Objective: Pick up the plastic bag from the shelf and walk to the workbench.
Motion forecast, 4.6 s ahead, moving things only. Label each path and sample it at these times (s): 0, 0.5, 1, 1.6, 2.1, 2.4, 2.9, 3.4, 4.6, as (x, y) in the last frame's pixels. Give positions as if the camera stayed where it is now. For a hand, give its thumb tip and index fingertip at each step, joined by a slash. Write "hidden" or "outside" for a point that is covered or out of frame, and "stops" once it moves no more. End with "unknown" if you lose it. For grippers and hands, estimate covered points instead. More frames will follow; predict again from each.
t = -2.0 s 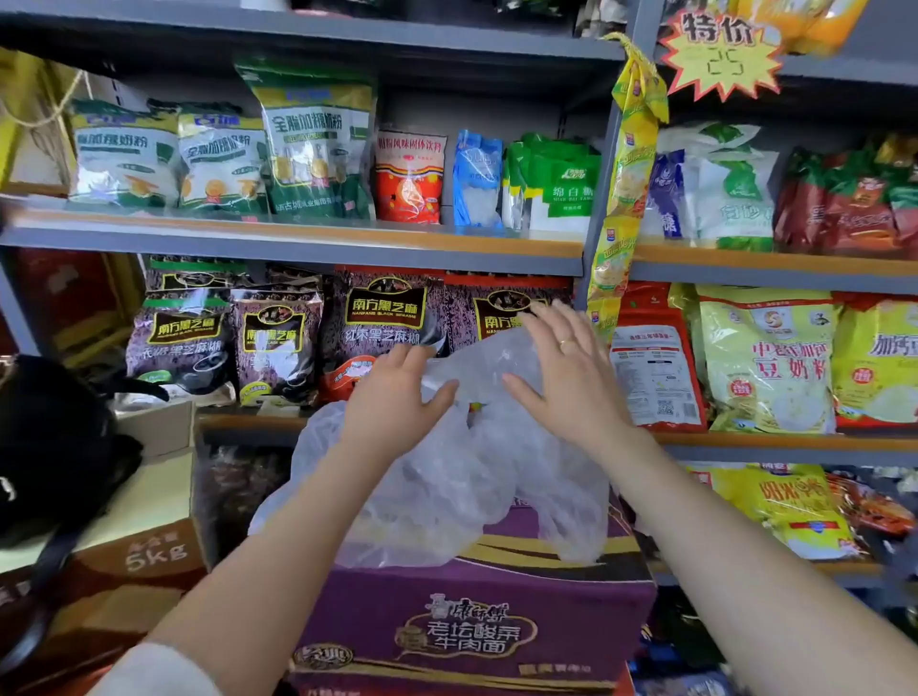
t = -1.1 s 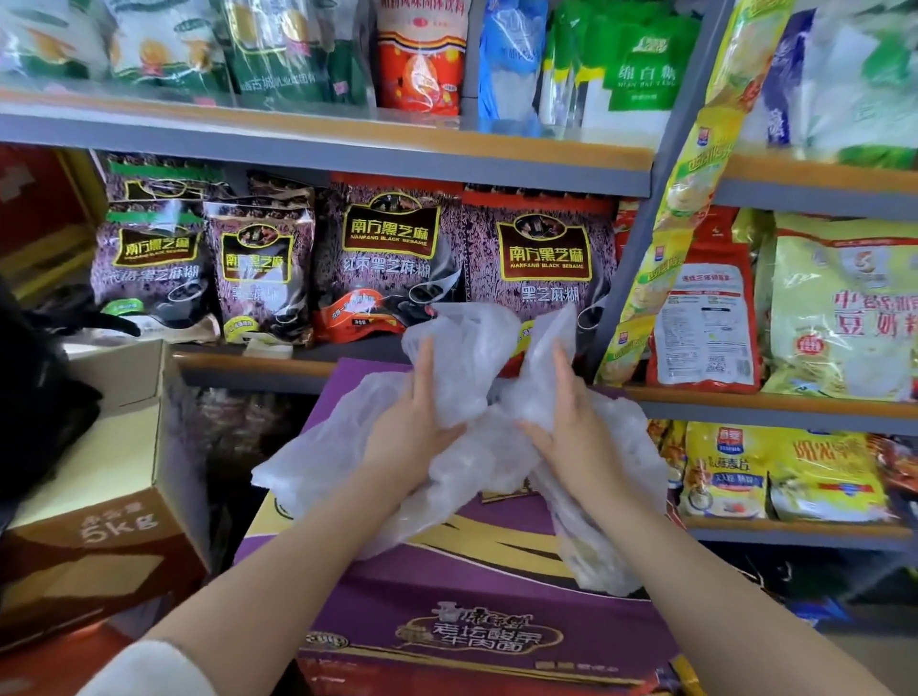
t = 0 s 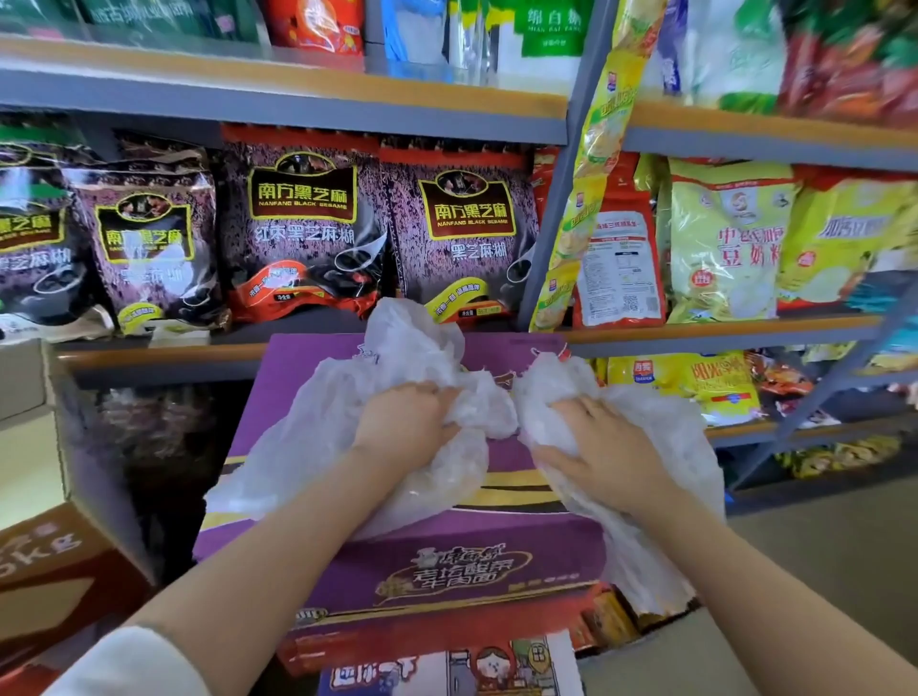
white plastic bag with handles: (631, 466) (858, 590) outside outside outside outside outside outside outside
bunch of crumpled translucent plastic bags: (366, 431) (702, 474) (882, 535) outside outside outside outside outside outside
left hand: (458, 402)/(456, 378) (810, 464)/(784, 439) outside outside outside outside outside outside outside
right hand: (529, 448)/(546, 401) (895, 495)/outside outside outside outside outside outside outside outside

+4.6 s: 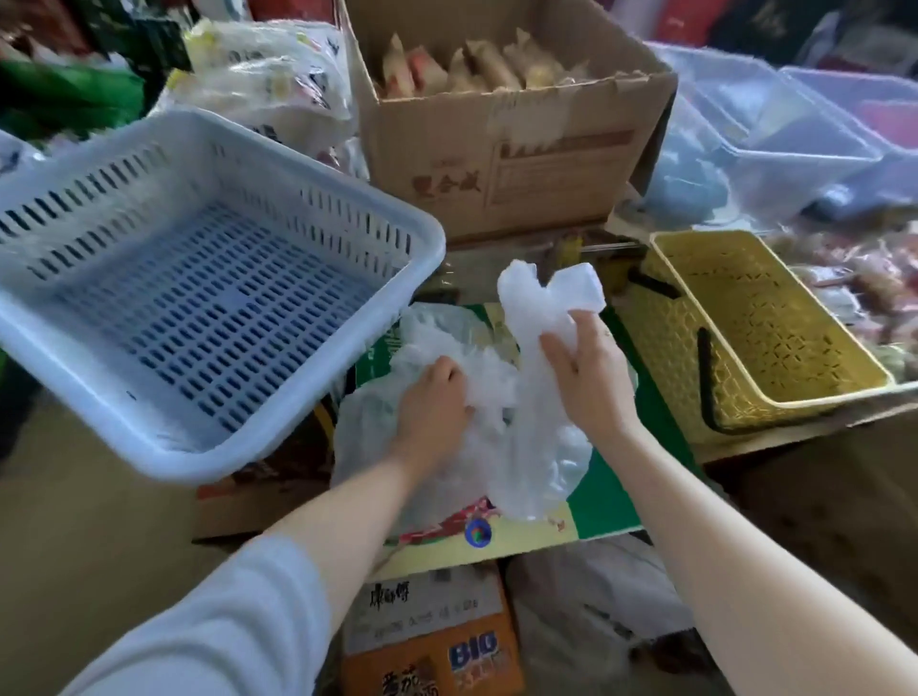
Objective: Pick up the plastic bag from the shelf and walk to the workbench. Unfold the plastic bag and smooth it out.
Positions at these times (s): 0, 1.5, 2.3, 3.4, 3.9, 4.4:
white plastic bag with handles: (545, 387) (536, 502) outside outside outside outside
bunch of crumpled translucent plastic bags: (423, 416) (477, 359) stops
left hand: (472, 399)/(460, 382) (488, 462)/(497, 471) (238, 683)/outside (305, 650)/(316, 568) (176, 559)/(201, 555) (255, 675)/(256, 676)
right hand: (547, 327)/(564, 313) (555, 470)/(566, 489) (357, 562)/(366, 591) (320, 583)/(341, 595) (399, 633)/(431, 656) (260, 629)/(259, 633)

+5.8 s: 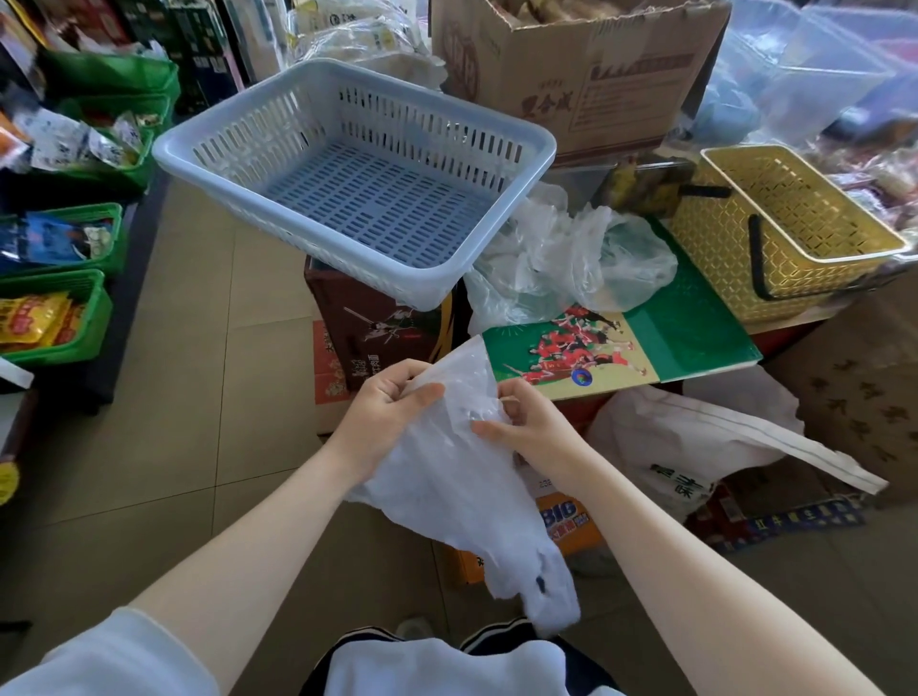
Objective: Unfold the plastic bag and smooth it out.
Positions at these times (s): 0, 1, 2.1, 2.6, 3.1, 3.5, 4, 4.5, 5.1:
white plastic bag with handles: (466, 481) (439, 465) (432, 472) (438, 490) (530, 454) (623, 454) (673, 484) (666, 486) (625, 503)
left hand: (446, 385)/(452, 386) (461, 403)/(450, 408) (486, 464)/(473, 450) (483, 447)/(452, 464) (557, 413)/(520, 437) (633, 395)/(613, 343) (694, 361)/(677, 348) (679, 349)/(661, 358) (661, 375)/(655, 377)
right hand: (465, 424)/(478, 406) (470, 432)/(469, 416) (491, 471)/(501, 471) (588, 430)/(597, 452) (661, 371)/(655, 369) (690, 364)/(704, 344) (721, 351)/(721, 334) (696, 349)/(709, 347) (692, 335)/(697, 335)

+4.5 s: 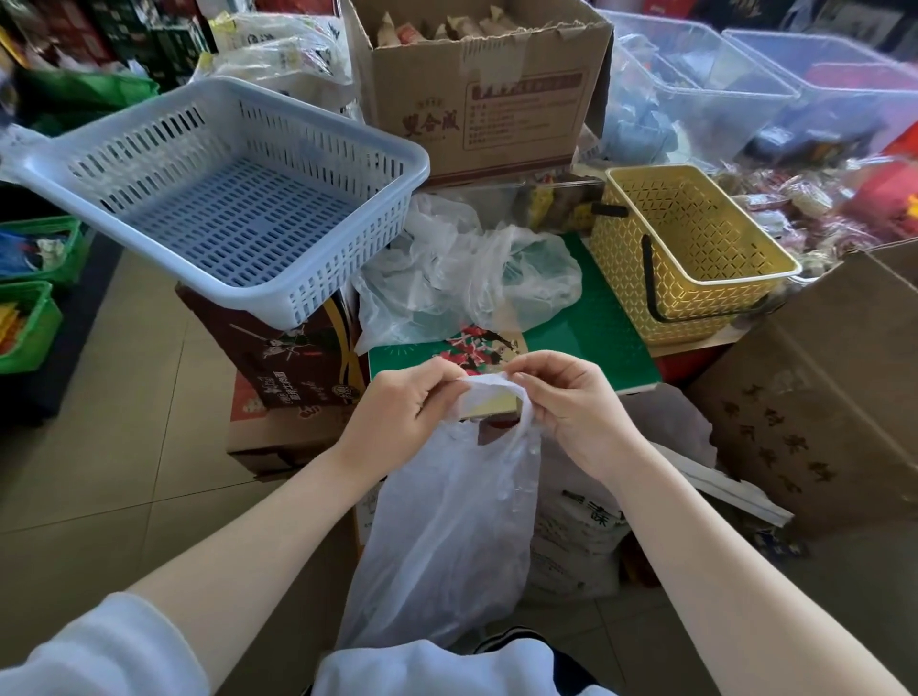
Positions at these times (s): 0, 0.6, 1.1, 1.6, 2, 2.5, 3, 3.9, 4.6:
white plastic bag with handles: (445, 524) (408, 541) (430, 475) (416, 478) (416, 494) (398, 497) (395, 471) (462, 405) (378, 452)
left hand: (466, 376)/(465, 385) (469, 402)/(466, 404) (417, 421)/(425, 433) (420, 419)/(412, 428) (380, 433)/(371, 439) (329, 440)/(304, 464) (396, 414)/(354, 413) (372, 382)/(369, 393) (374, 346)/(376, 357)
right hand: (508, 375)/(502, 374) (494, 361)/(499, 361) (465, 429)/(476, 388) (441, 416)/(458, 417) (478, 439)/(505, 440) (538, 411)/(564, 425) (396, 404)/(418, 412) (504, 323)/(519, 281) (406, 346)/(399, 332)

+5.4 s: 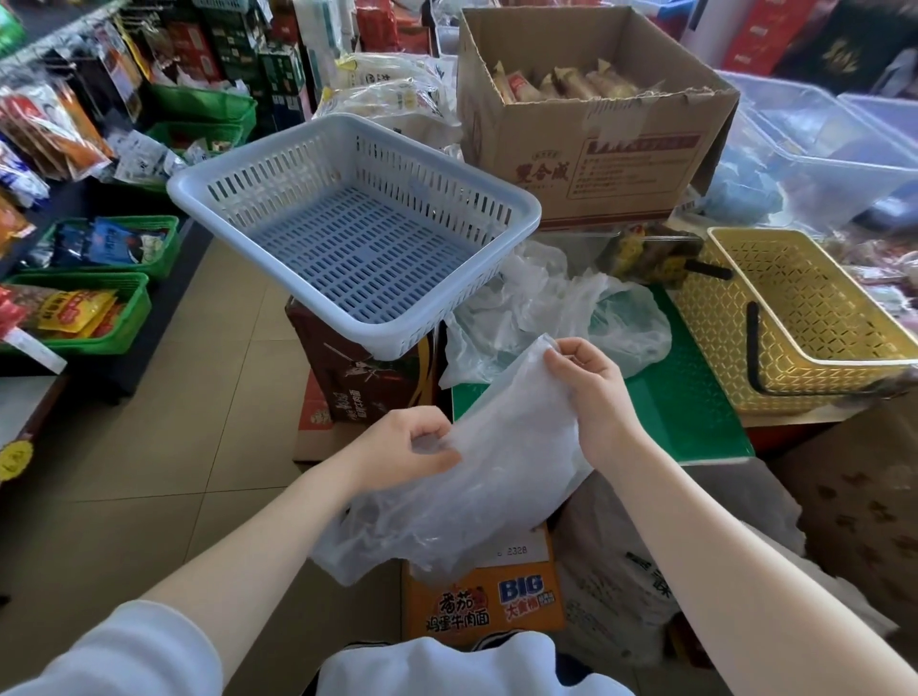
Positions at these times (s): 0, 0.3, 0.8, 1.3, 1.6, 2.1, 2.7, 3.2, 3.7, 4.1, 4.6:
white plastic bag with handles: (473, 474) (479, 465) (453, 504) (417, 529) (399, 534) (402, 515) (460, 494) (453, 527) (449, 525) (488, 535) (488, 509)
left hand: (468, 454)/(453, 455) (428, 467)/(412, 491) (482, 443)/(488, 454) (433, 458)/(428, 464) (415, 469)/(407, 469) (392, 455)/(406, 468) (355, 445)/(367, 435) (288, 499)/(310, 479) (442, 521)/(427, 477) (423, 503)/(396, 506) (392, 493)/(366, 497)
right hand: (540, 350)/(542, 358) (583, 342)/(580, 353) (539, 373)/(532, 378) (478, 480)/(456, 462) (459, 464)/(460, 463) (454, 453)/(474, 459) (526, 463)/(518, 473) (510, 522)/(505, 499) (481, 500)/(484, 485) (523, 510)/(547, 529) (571, 440)/(574, 423)

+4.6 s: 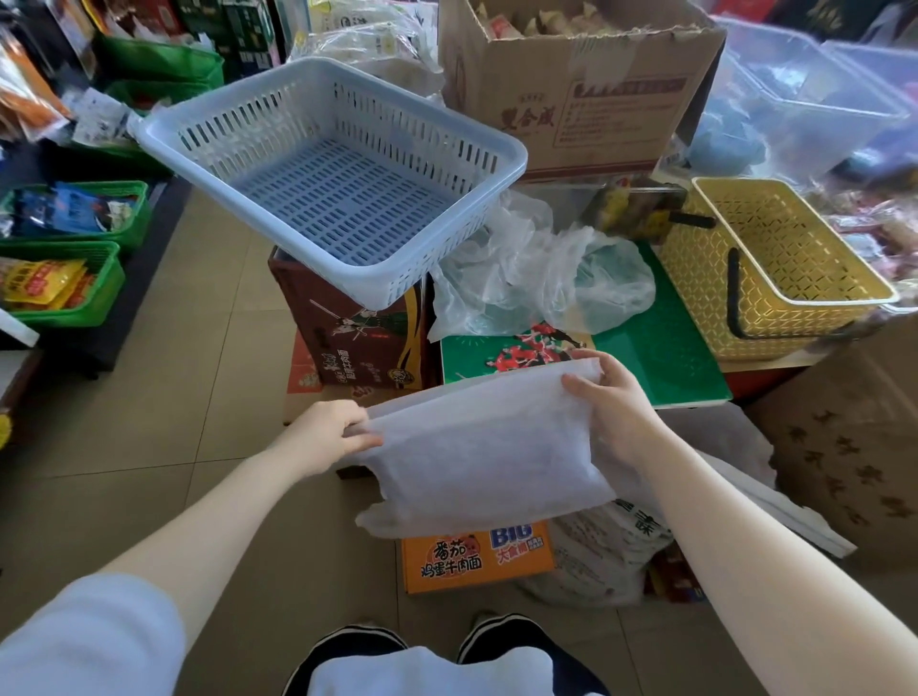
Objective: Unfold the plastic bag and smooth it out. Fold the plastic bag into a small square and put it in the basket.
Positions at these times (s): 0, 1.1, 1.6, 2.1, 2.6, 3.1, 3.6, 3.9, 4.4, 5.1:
white plastic bag with handles: (480, 448) (733, 436) (525, 409) (512, 401) (516, 396) (522, 378) (534, 381) (522, 388) (532, 385) (531, 386)
left hand: (386, 437)/(360, 441) (735, 334)/(780, 338) (453, 338)/(448, 296) (508, 356)/(491, 327) (518, 340)/(501, 307) (517, 330)/(493, 311) (536, 355)/(518, 322) (514, 383)/(490, 326) (497, 371)/(484, 348) (626, 318)/(628, 302)
right hand: (559, 380)/(562, 365) (795, 346)/(790, 278) (557, 323)/(554, 328) (513, 347)/(513, 320) (553, 335)/(562, 314) (581, 312)/(584, 318) (570, 309)/(562, 272) (532, 348)/(539, 323) (590, 341)/(608, 325) (674, 340)/(673, 335)

